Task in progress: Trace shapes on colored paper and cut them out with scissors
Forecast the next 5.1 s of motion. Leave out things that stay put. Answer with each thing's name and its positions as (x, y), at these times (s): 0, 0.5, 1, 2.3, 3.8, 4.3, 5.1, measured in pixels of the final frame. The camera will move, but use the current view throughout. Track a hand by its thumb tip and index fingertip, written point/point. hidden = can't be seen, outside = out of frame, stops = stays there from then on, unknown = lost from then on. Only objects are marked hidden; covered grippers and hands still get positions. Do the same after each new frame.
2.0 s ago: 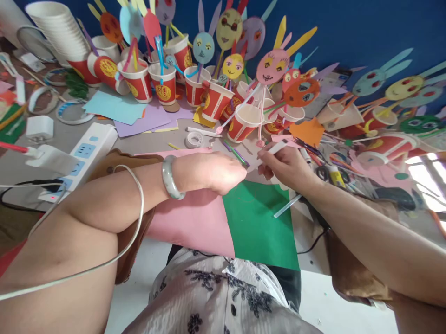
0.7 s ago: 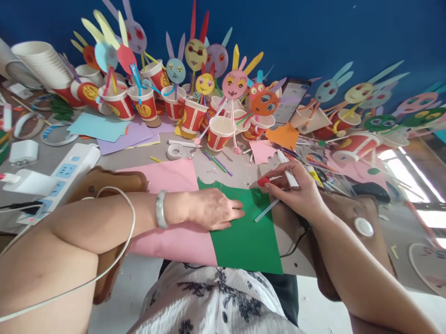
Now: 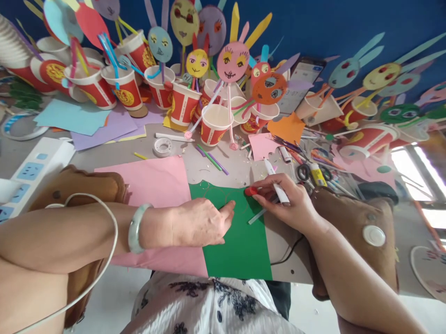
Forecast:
white marker pen: (276, 182) (273, 183) (272, 183) (248, 183) (252, 180) stops
small red bottle cap: (249, 191) (248, 190) (249, 190) (226, 190) (227, 189) stops
left hand: (225, 240)/(231, 214) (224, 241)/(232, 214) (223, 240)/(232, 214) (218, 222)/(225, 216) (213, 216)/(225, 213) (213, 218)/(230, 213) (209, 218)/(231, 212)
right hand: (254, 195)/(258, 186) (253, 195)/(255, 186) (254, 194)/(254, 187) (232, 194)/(233, 185) (232, 191)/(237, 181) stops

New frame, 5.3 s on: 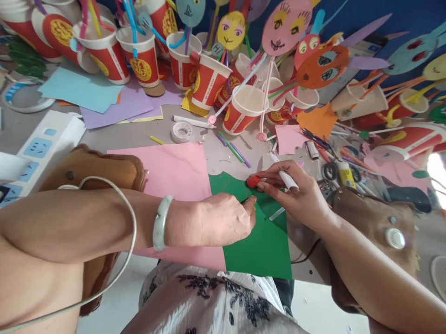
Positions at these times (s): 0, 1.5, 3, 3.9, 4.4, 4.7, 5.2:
white marker pen: (284, 174) (280, 179) (279, 178) (279, 179) (316, 173) (324, 185) (300, 181)
small red bottle cap: (253, 181) (249, 185) (250, 184) (250, 184) (274, 175) (283, 187) (267, 184)
right hand: (260, 185)/(267, 174) (255, 187)/(261, 179) (255, 188)/(260, 180) (255, 189)/(260, 179) (279, 182)/(292, 168) (289, 194)/(301, 180) (273, 190)/(279, 179)

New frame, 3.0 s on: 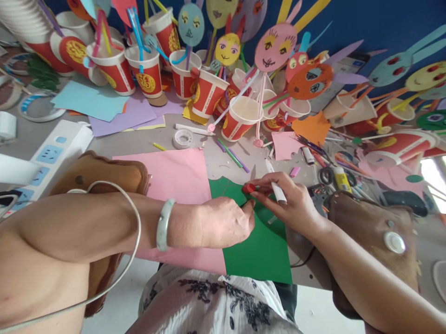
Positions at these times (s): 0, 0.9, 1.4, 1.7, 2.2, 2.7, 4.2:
white marker pen: (275, 183) (276, 183) (310, 177) (318, 189) (296, 185) stops
small red bottle cap: (248, 188) (248, 188) (271, 180) (280, 191) (265, 189) stops
left hand: (235, 219)/(248, 212) (235, 219)/(250, 213) (233, 222)/(252, 212) (229, 213)/(249, 209) (228, 212)/(245, 210) (231, 215)/(246, 214) (231, 215)/(244, 214)
right hand: (253, 192)/(257, 184) (253, 193)/(257, 183) (275, 186)/(287, 173) (286, 198)/(297, 184) (270, 194)/(276, 183) (270, 192)/(274, 182) (271, 192)/(270, 184)

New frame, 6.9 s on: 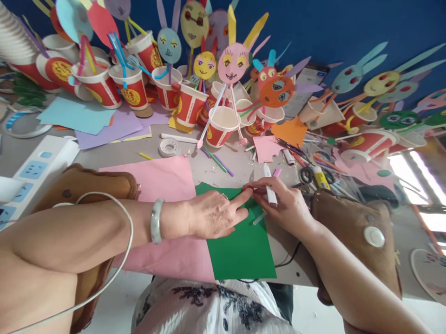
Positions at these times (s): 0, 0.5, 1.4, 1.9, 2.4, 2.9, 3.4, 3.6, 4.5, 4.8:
white marker pen: (270, 186) (272, 186) (294, 186) (288, 183) (283, 183) (284, 193) (286, 201) (293, 207) (247, 216) (247, 216)
left hand: (233, 225)/(237, 211) (232, 215)/(239, 212) (231, 222)/(234, 213) (229, 219)/(228, 212) (229, 216)/(227, 212) (230, 214)/(227, 211) (230, 212)/(225, 214) stops
right hand: (254, 193)/(253, 186) (254, 195)/(253, 185) (289, 183)/(272, 176) (279, 180)/(274, 193) (270, 182)/(268, 194) (271, 189)/(274, 198) (271, 196)/(275, 202) (275, 202)/(278, 207) (244, 220)/(245, 218) (245, 217)/(246, 219)

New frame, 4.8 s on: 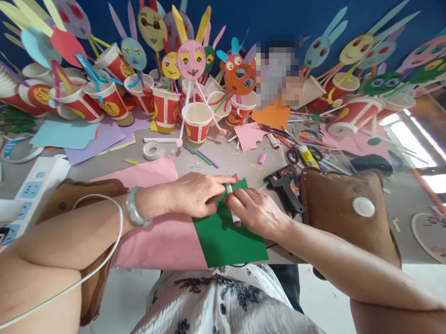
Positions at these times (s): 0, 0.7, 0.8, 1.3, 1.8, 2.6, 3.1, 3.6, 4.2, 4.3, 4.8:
white marker pen: (232, 204) (252, 203) (256, 200) (263, 187) (270, 174) (232, 154) (232, 155) (240, 155) (259, 164) (260, 167) (254, 170)
left hand: (213, 204)/(211, 205) (210, 203)/(208, 206) (210, 203)/(208, 206) (210, 203)/(209, 206) (210, 203)/(210, 205) (213, 214)/(212, 208) (212, 212)/(212, 208) (212, 214)/(212, 207) (210, 209)/(211, 206) stops
right hand: (228, 205)/(233, 207) (244, 201)/(244, 203) (244, 197)/(246, 199) (249, 186)/(253, 188) (255, 173)/(259, 176) (223, 154)/(233, 162) (224, 157)/(238, 165) (230, 156)/(242, 164) (246, 163)/(255, 181) (247, 165)/(256, 183) (240, 183)/(238, 172)

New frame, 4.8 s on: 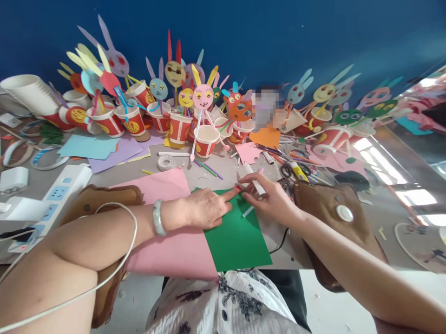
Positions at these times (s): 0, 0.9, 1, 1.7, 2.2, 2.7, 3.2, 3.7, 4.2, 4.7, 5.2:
white marker pen: (255, 181) (258, 172) (258, 171) (273, 164) (246, 169) (256, 157) (255, 153) (256, 154) (254, 156) (302, 136) (267, 149)
small red bottle cap: (238, 187) (247, 174) (247, 174) (259, 170) (240, 175) (234, 172) stops
left hand: (219, 216)/(222, 209) (227, 248)/(220, 237) (227, 248)/(220, 237) (224, 261)/(225, 234) (222, 261)/(224, 235) (221, 260)/(224, 235) (222, 263)/(228, 234) (222, 258)/(236, 224) (221, 258)/(238, 219) (220, 257)/(236, 219) (220, 254)/(237, 218)
right hand: (243, 191)/(241, 183) (245, 177)/(246, 171) (247, 178)/(246, 172) (257, 173)/(259, 167) (239, 178)/(237, 173) (242, 167)/(247, 161) (244, 160)/(249, 154) (244, 162)/(250, 156) (250, 166)/(249, 160) (288, 142)/(292, 130) (252, 158)/(258, 148)

